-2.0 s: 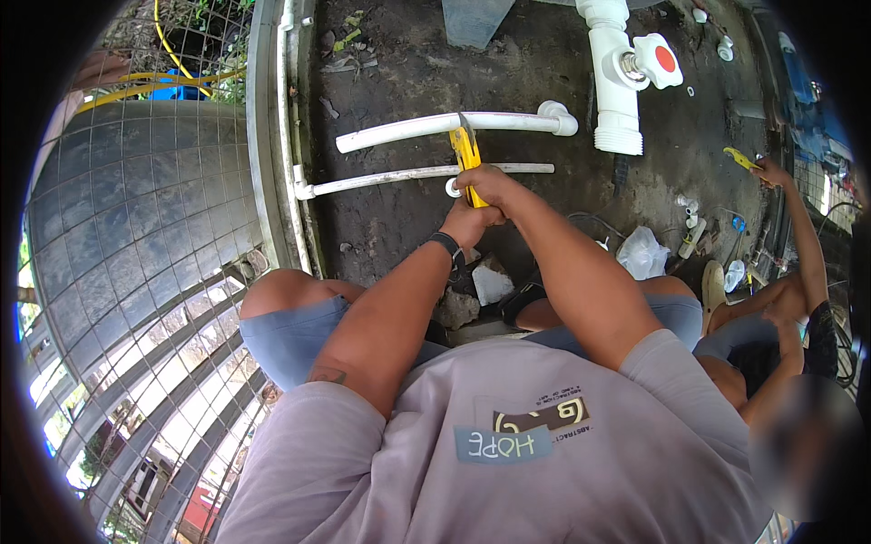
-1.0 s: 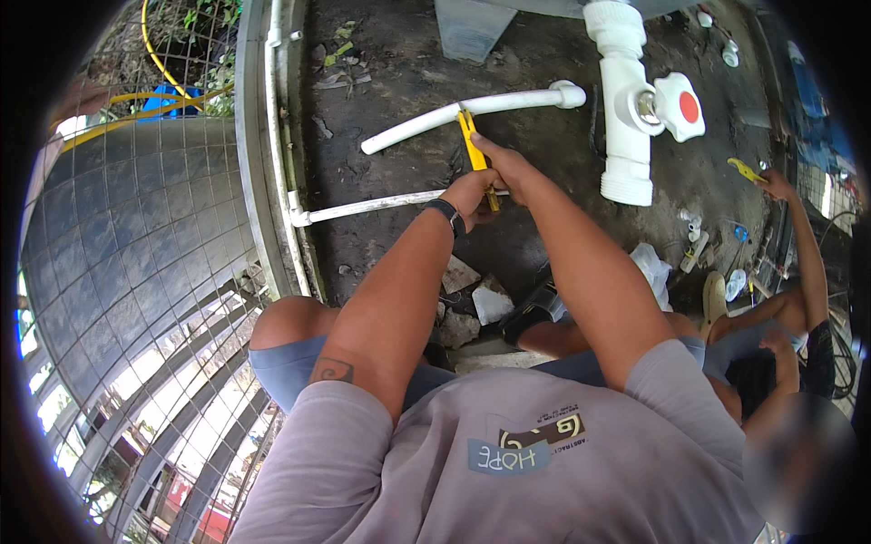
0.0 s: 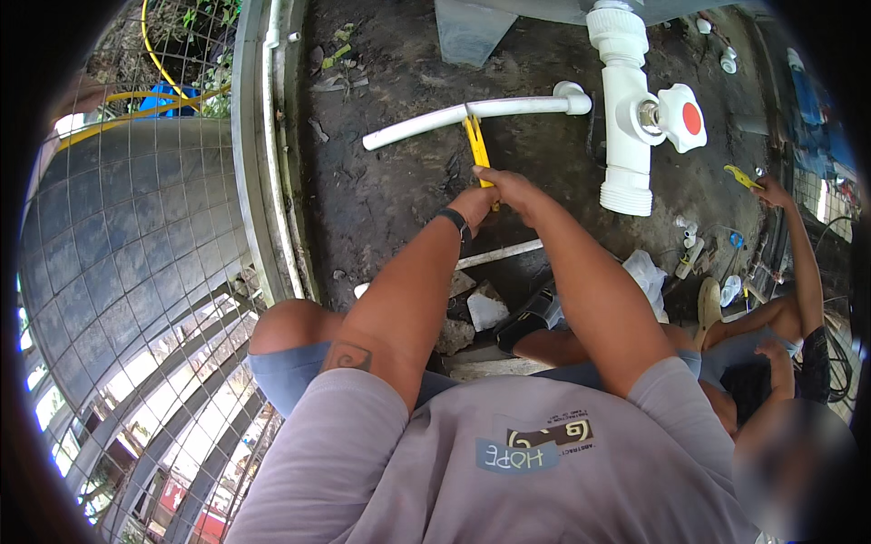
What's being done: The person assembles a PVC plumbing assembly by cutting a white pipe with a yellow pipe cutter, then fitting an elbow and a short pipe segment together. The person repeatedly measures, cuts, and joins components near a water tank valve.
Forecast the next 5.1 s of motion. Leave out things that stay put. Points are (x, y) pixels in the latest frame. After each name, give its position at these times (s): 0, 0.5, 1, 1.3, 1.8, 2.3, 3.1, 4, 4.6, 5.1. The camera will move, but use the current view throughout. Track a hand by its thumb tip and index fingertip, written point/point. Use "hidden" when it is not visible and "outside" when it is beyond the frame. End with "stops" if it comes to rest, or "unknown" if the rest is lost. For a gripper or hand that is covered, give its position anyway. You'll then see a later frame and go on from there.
yellow pipe cutter: (478, 150) (476, 163) (478, 166) (478, 167) (457, 188) (411, 236) (368, 285) (438, 272) (412, 263) (447, 197)
white pipe with elbow and union: (482, 109) (482, 132) (484, 135) (483, 134) (482, 129) (423, 159) (331, 194) (458, 198) (426, 192) (450, 145)
left hand: (503, 198)/(501, 195) (511, 229)/(516, 221) (512, 228)/(515, 220) (514, 233)/(517, 217) (398, 192)/(382, 147) (350, 270)/(336, 231) (288, 346)/(242, 234) (367, 326)/(340, 227) (345, 297)/(332, 208) (451, 288)/(418, 238)
right hand: (481, 176)/(488, 187) (461, 186)/(477, 191) (474, 190)/(480, 192) (473, 191)/(481, 193) (453, 221)/(457, 206) (423, 280)/(423, 220) (401, 328)/(381, 249) (468, 309)/(432, 235) (430, 313)/(418, 268) (436, 237)/(442, 233)

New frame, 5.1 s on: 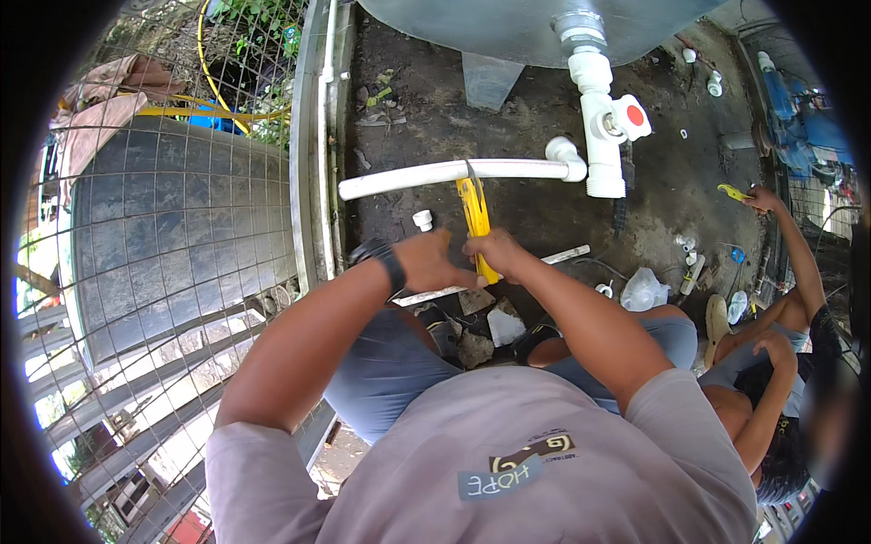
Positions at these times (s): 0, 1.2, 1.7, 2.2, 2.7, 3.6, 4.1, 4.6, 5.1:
yellow pipe cutter: (475, 215) (486, 213) (484, 228) (483, 241) stops
white pipe with elbow and union: (479, 169) (495, 190) (553, 214) (553, 214) (553, 214) (553, 214) (548, 216) (544, 216) (575, 241)
short white pipe offcut: hidden hidden (437, 191) (437, 191) (457, 178) (572, 285) stops
small white elbow fitting: (423, 220) (423, 220) (423, 220) (423, 220) (423, 220) (423, 220) (425, 231) (449, 193) (520, 216)
left hand: (477, 282)/(450, 245) (509, 273)/(510, 269) (508, 303)/(502, 301) (434, 233)/(424, 224) (425, 209)/(430, 197) (406, 222)/(402, 205) (421, 236)/(410, 232) (447, 207)/(445, 187) (518, 228)/(517, 204)
right hand: (464, 249)/(469, 249) (485, 241)/(493, 243) (492, 258)/(504, 249) (502, 259)/(507, 228) (520, 272)/(528, 250) (601, 299)/(603, 286) (566, 219)/(583, 226) (569, 209)/(589, 211) (583, 230)/(616, 213)

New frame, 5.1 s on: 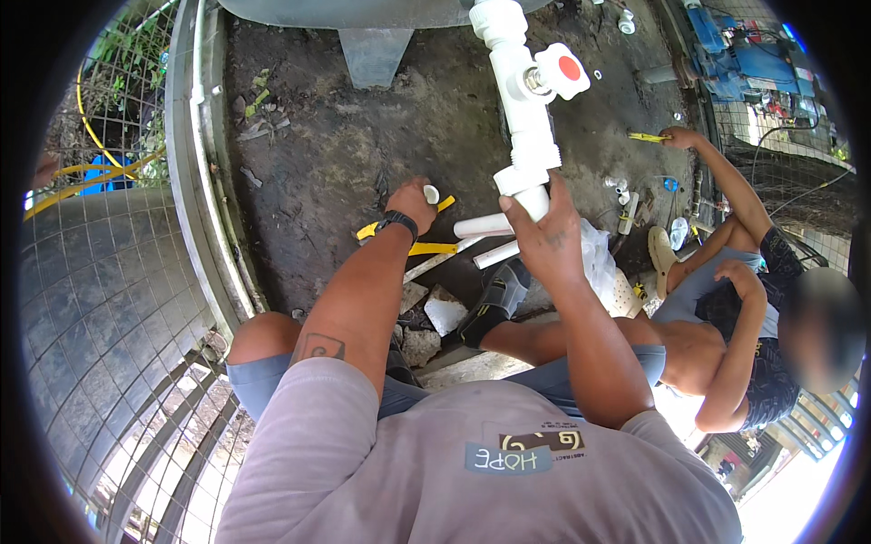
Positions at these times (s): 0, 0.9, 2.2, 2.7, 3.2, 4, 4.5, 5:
white pipe with elbow and union: (504, 222) (496, 210) (504, 211) (504, 216) (496, 204) (313, 179) (350, 153) (379, 167)
small white elbow fitting: (430, 194) (454, 198) (463, 197) (467, 200) hidden hidden hidden hidden
black and grey pipe welding iron: (551, 134) (551, 134) (551, 134) (551, 134) (551, 134) (499, 141) (431, 224) (430, 237)
left hand: (432, 208)/(424, 183) (462, 212)/(456, 185) (474, 205)/(458, 185) (475, 212)/(466, 188) (423, 212)/(419, 191) (270, 226)/(258, 216) (297, 207)/(288, 197) (323, 209)/(316, 198)
right hand: (508, 202)/(540, 173) (505, 205)/(552, 173) (523, 203)/(568, 166) (520, 203)/(565, 168) (527, 185)/(540, 172) (481, 188)/(497, 178) (431, 272)/(438, 251) (437, 240)/(451, 223)

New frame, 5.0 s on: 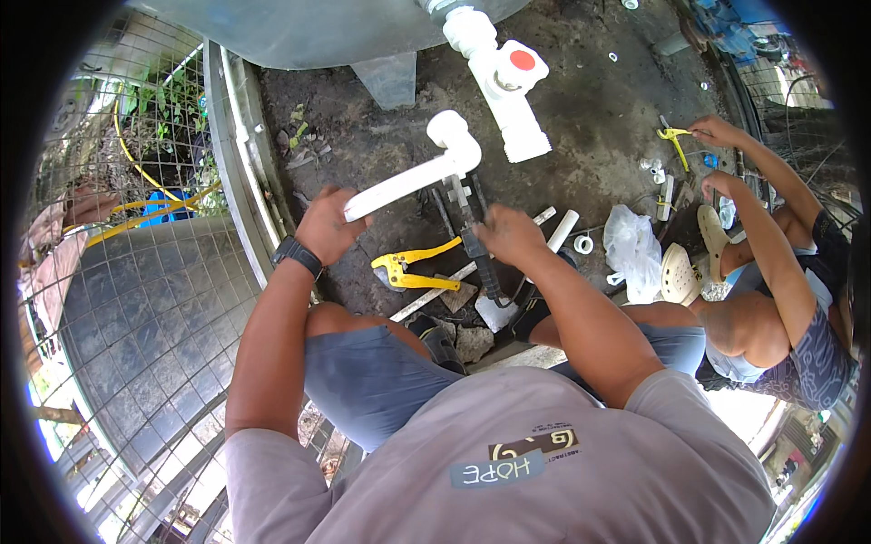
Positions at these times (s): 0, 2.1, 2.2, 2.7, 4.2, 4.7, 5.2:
white pipe with elbow and union: (411, 178) (408, 177) (406, 180) (388, 187) (368, 197) (384, 187) (381, 188)
left hand: (368, 219)/(361, 210) (416, 186)/(411, 173) (418, 187)/(415, 170) (421, 185)/(420, 166) (420, 187)/(420, 165) (421, 185)/(421, 174) (421, 186)/(418, 174)
right hand: (479, 240)/(491, 223) (482, 159)/(480, 152) (476, 162)/(475, 152) (477, 160)/(474, 152) (469, 154)/(469, 158) (476, 163)/(470, 151) (471, 161)/(469, 153)

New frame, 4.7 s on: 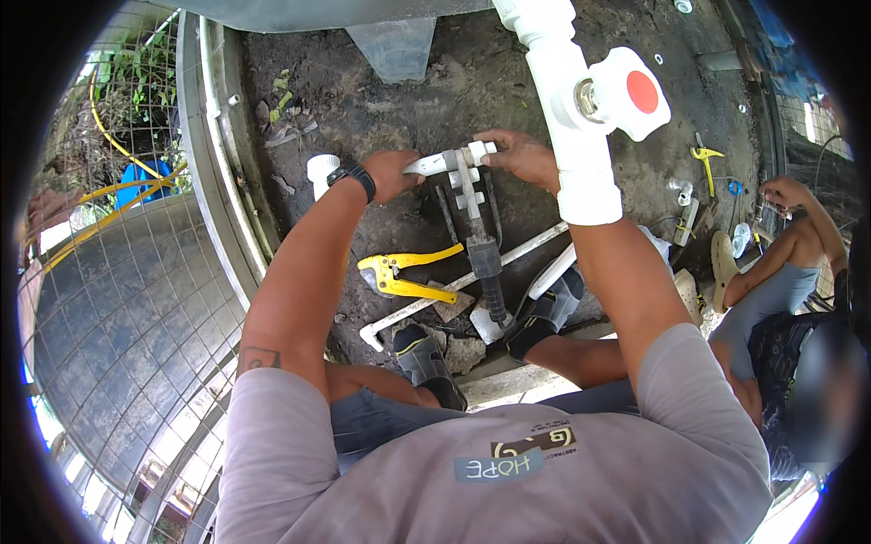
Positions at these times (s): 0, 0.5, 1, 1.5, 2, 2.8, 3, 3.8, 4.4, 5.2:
white pipe with elbow and union: (374, 177) (370, 178) (354, 186) (366, 179) (359, 180) (357, 183) (367, 179) (355, 190) stops

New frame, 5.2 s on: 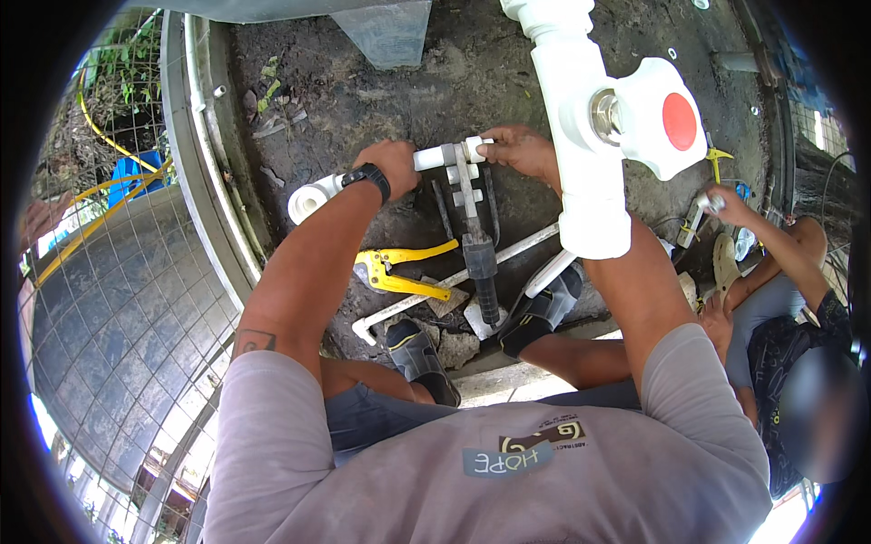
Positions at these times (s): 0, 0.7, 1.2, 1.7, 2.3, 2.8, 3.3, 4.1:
white pipe with elbow and union: (354, 180) (364, 175) (364, 174) (416, 161) (370, 174) (419, 164) stops

